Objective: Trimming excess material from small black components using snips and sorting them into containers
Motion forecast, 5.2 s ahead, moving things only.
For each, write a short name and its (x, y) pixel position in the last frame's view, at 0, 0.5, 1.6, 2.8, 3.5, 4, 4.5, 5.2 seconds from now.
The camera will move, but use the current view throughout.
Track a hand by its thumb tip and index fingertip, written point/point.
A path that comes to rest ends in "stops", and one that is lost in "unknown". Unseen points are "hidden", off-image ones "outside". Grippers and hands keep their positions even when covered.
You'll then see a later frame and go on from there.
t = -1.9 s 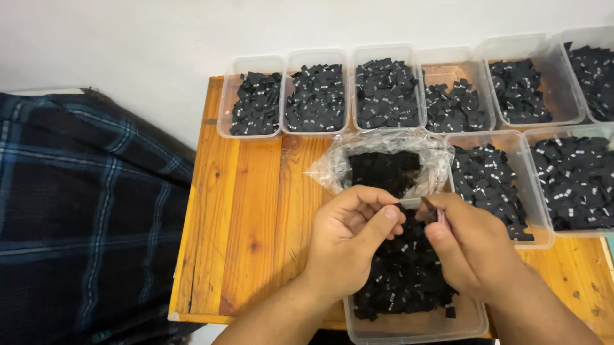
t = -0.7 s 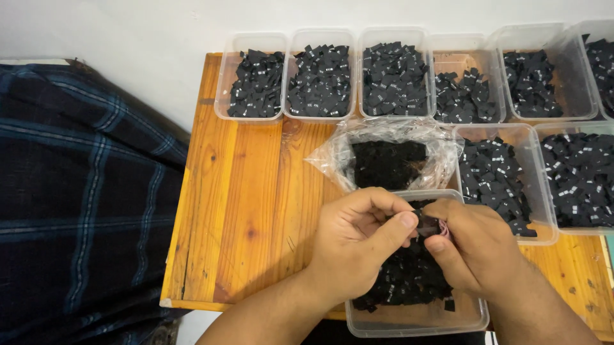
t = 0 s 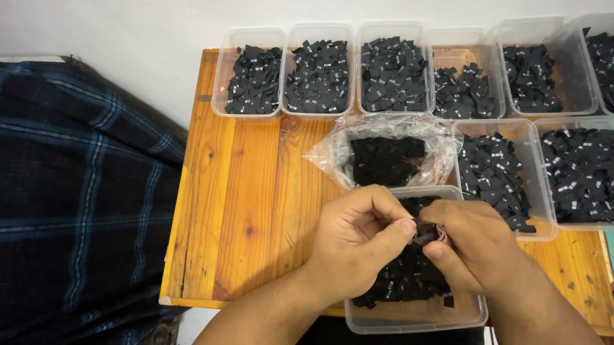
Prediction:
pink-handled thread snips: (435, 232) (437, 235) (436, 216) (428, 216) (421, 208) (482, 184) (490, 178) (475, 209)
small black fabric label: (415, 221) (418, 225) (414, 209) (416, 212) (412, 203) (409, 193) (406, 204) (428, 211)
left hand: (411, 221)/(406, 228) (414, 224)/(407, 233) (413, 214)/(413, 211) (418, 217)/(416, 219) (414, 210)/(411, 211) (408, 201)/(413, 188) (403, 206)/(411, 202) (427, 223)/(420, 184)
right hand: (433, 246)/(422, 230) (434, 247)/(422, 234) (434, 227)/(423, 219) (431, 228)/(418, 223) (427, 217)/(436, 233) (462, 194)/(457, 176) (468, 184)/(457, 173) (435, 212)/(435, 205)

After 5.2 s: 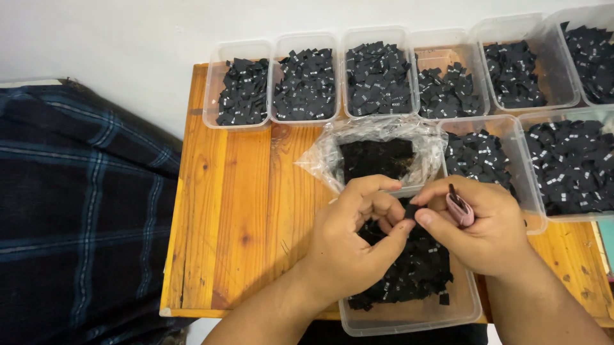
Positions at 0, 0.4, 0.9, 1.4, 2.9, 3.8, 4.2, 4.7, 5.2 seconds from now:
pink-handled thread snips: (459, 207) (460, 206) (458, 205) (458, 205) (415, 213) (457, 192) (458, 203) (466, 203) (475, 161)
small black fabric label: (411, 211) (410, 206) (409, 205) (407, 202) (384, 202) (395, 193) (411, 203) (416, 205) hidden
left hand: (409, 224)/(398, 186) (409, 213)/(411, 199) (406, 210)/(410, 199) (406, 208)/(409, 198) (383, 203)/(382, 207) (391, 203)/(399, 186) (406, 214)/(414, 191) (410, 213)/(411, 204) (379, 89)/(383, 90)
right hand: (420, 212)/(419, 205) (420, 208)/(420, 205) (419, 207)/(420, 204) (422, 202)/(419, 204) (413, 222)/(414, 227) (437, 199)/(428, 187) (426, 203)/(423, 199) (433, 204)/(427, 193) (463, 170)/(454, 158)

